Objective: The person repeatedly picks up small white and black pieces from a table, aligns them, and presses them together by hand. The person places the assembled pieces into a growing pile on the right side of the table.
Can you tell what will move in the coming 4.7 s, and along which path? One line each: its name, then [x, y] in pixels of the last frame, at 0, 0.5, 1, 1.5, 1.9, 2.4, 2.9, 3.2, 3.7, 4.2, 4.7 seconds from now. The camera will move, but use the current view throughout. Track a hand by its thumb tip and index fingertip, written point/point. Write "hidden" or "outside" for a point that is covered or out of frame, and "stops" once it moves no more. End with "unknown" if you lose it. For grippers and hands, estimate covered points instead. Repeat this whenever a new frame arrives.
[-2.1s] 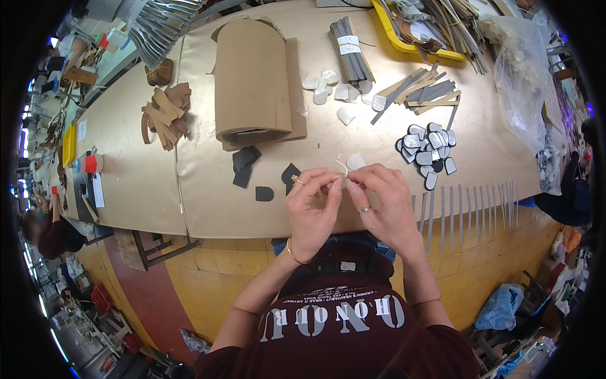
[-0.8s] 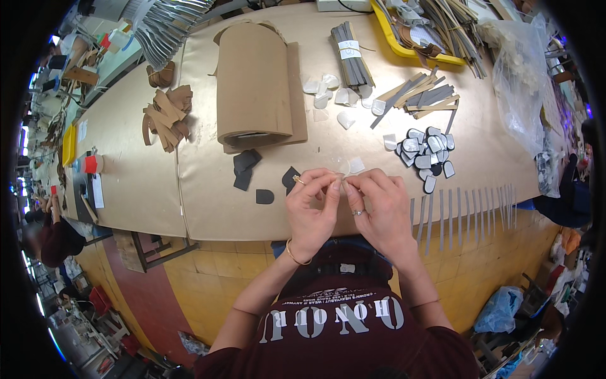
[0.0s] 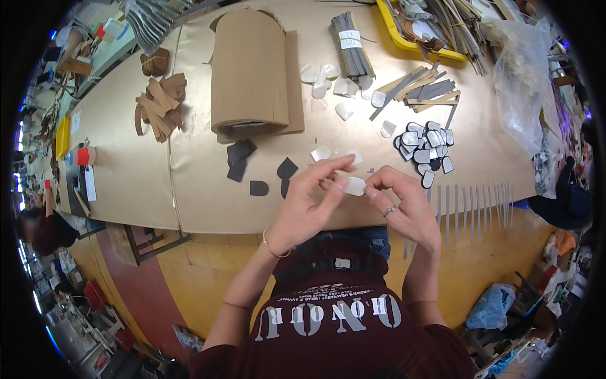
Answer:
small white rounded piece: [354, 186] [345, 191] [370, 175] [327, 204] [335, 210] [345, 217] [348, 222] [365, 216] [352, 198] [341, 193] [340, 193]
small black rounded piece: [287, 169] [287, 169] [287, 169] [294, 190] [300, 190] [340, 197] [339, 199] [339, 199] [340, 192] stops
left hand: [346, 185]/[352, 160] [341, 199]/[339, 191] [296, 206]/[289, 190] [296, 204]/[285, 190] [280, 210]/[273, 203] [335, 217]/[334, 201] [339, 221]/[343, 217] [344, 218]/[348, 203] [338, 207]/[331, 192] [333, 212]/[328, 196] [333, 212]/[328, 197]
right hand: [372, 191]/[371, 191] [347, 201]/[344, 190] [374, 184]/[375, 178] [339, 210]/[339, 206] [323, 217]/[320, 212] [355, 220]/[358, 213] [350, 227]/[355, 218] [369, 221]/[370, 218] [360, 201]/[362, 198] [349, 193]/[356, 193] [349, 192]/[356, 193]

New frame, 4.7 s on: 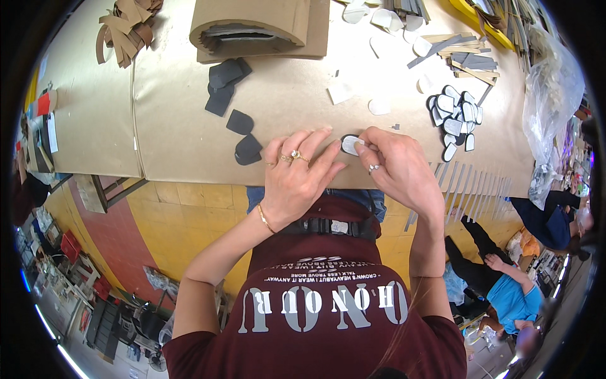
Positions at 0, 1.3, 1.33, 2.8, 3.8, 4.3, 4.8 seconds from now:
small white rounded piece: [352, 145] [351, 145] [351, 145] [460, 102] [455, 79] stops
small white rounded piece: [379, 106] [379, 106] [379, 106] [379, 106] [408, 134] [392, 143] [364, 139]
small black rounded piece: [349, 144] [352, 145] [352, 145] [461, 102] [455, 79] stops
small black rounded piece: [240, 122] [240, 122] [240, 122] [240, 122] [343, 143] [356, 138] [360, 138]
left hand: [336, 165]/[334, 147] [334, 165]/[340, 147] [333, 165]/[339, 147] [241, 132]/[232, 111] [329, 151]/[333, 142] [340, 149]/[342, 135] [340, 159]/[343, 141]
right hand: [361, 146]/[368, 147] [364, 147]/[368, 149] [364, 147]/[369, 149] [467, 121]/[486, 114] [402, 142]/[407, 135] [392, 151]/[395, 129] [365, 143]/[367, 136]

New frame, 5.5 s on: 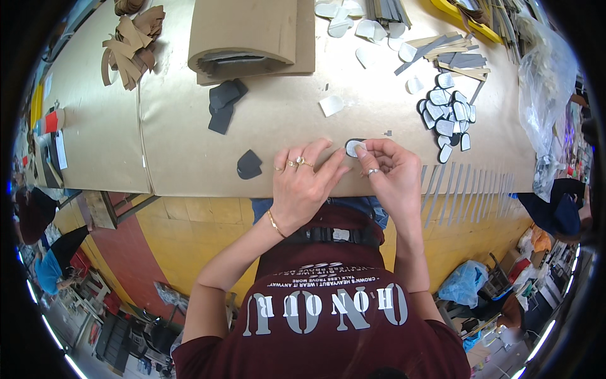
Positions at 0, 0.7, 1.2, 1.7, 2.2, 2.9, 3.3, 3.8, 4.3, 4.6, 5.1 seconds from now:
small black rounded piece: [249, 167] [249, 167] [249, 167] [249, 167] [249, 167] [249, 167] [263, 162] [280, 157] [298, 152] [293, 150] [323, 147]
small black rounded piece: [249, 162] [249, 162] [249, 162] [249, 162] [249, 162] [249, 162] [249, 162] [273, 164] [292, 148] [259, 148] hidden
left hand: [340, 169]/[339, 152] [339, 171]/[346, 150] [336, 172]/[344, 151] [335, 172]/[344, 151] [335, 170]/[343, 151] [340, 167]/[346, 150] [283, 163]/[277, 140] [277, 166]/[271, 161] [295, 139]/[291, 137] [252, 137]/[254, 137] [356, 148]/[351, 141]
right hand: [358, 151]/[360, 147] [364, 149]/[369, 150] [365, 152]/[368, 155] [365, 152]/[368, 152] [341, 178]/[353, 143] [360, 165]/[381, 135] [362, 156]/[374, 147] [391, 144]/[396, 130] [325, 174]/[312, 156] [319, 177]/[309, 158] [390, 135]/[395, 126]

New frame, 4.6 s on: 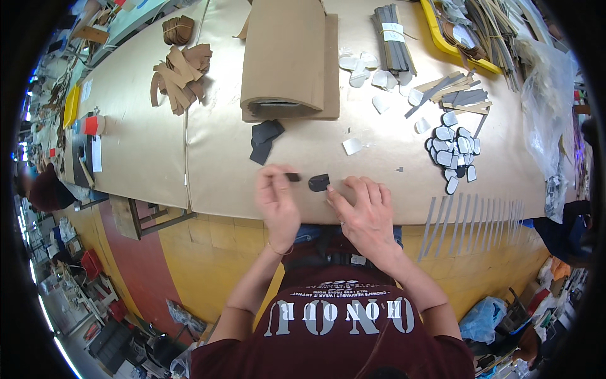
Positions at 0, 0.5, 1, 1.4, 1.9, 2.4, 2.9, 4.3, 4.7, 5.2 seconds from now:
small white rounded piece: [422, 125] [422, 125] [422, 125] [422, 125] [421, 127] [391, 186] [398, 186] [378, 175] stops
small black rounded piece: [319, 182] [344, 180] [371, 177] [393, 175] [395, 170] [395, 170] [395, 170] [376, 176] [375, 173] [378, 172]
left hand: [286, 169]/[288, 169] [373, 182]/[368, 176] [376, 177]/[372, 169] [327, 180]/[321, 173] [341, 191]/[341, 185] [383, 199]/[383, 181] [391, 197]/[391, 180] [358, 197]/[368, 179] stops
right hand: [341, 207]/[332, 191] [402, 170]/[406, 162] [374, 188]/[379, 181] [394, 177]/[402, 176] [419, 130]/[428, 126] [395, 188]/[391, 188] [396, 193]/[392, 185] [383, 175]/[384, 173] [382, 174]/[384, 170] [381, 176]/[389, 158]

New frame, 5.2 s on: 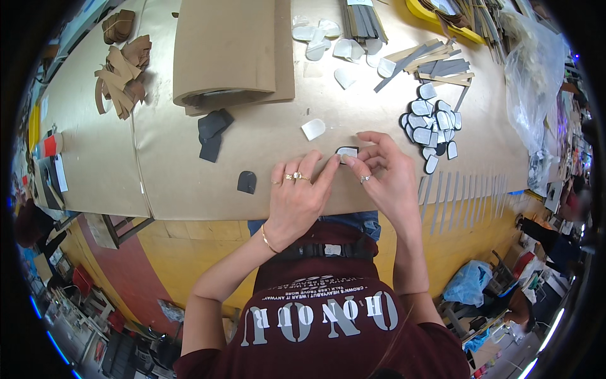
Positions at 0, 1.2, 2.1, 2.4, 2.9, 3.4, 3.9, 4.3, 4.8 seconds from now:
small white rounded piece: [313, 129] [313, 129] [313, 129] [314, 129] [315, 158] [344, 189] [350, 193] [342, 182] [341, 168]
left hand: [322, 183]/[334, 158] [321, 183]/[332, 157] [321, 163]/[318, 140] [319, 136]/[316, 124] [300, 165]/[305, 154] [323, 188]/[331, 179] [324, 193]/[332, 185] [320, 185]/[324, 173] [325, 183]/[337, 171]
right hand: [351, 159]/[359, 137] [332, 182]/[344, 150] [353, 167]/[365, 158] [441, 134]/[465, 129] [341, 175]/[343, 163] [352, 176]/[342, 177] [353, 181]/[349, 180] [354, 174]/[361, 167] [347, 187]/[349, 179]

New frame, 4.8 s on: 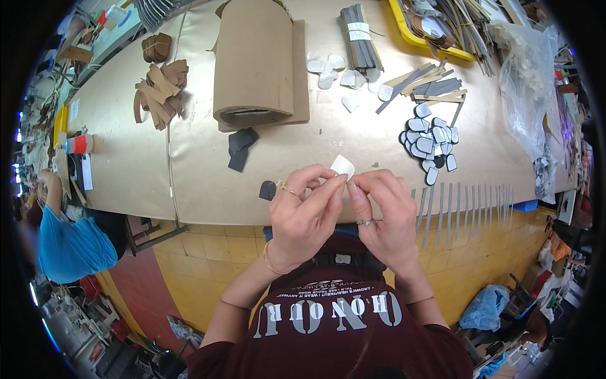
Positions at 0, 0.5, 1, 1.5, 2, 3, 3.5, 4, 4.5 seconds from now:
small white rounded piece: [343, 168] [344, 168] [344, 169] [344, 169] [359, 167] [366, 189] [366, 182] [363, 191] [353, 186]
small black rounded piece: [268, 190] [268, 190] [268, 190] [268, 190] [268, 190] [268, 190] [272, 194] [351, 177] [352, 176]
left hand: [334, 188]/[342, 175] [336, 188]/[343, 174] [338, 189]/[344, 175] [341, 189]/[345, 176] [284, 166]/[278, 155] [360, 199]/[356, 192] [271, 200]/[275, 184] [356, 179]/[348, 174] [332, 199]/[341, 180]
right hand: [351, 190]/[353, 183] [355, 187]/[354, 183] [354, 188]/[354, 182] [353, 187]/[354, 182] [376, 179]/[373, 179] [360, 202]/[361, 184] [374, 183]/[369, 183] [372, 193]/[374, 193] [363, 186]/[365, 190]

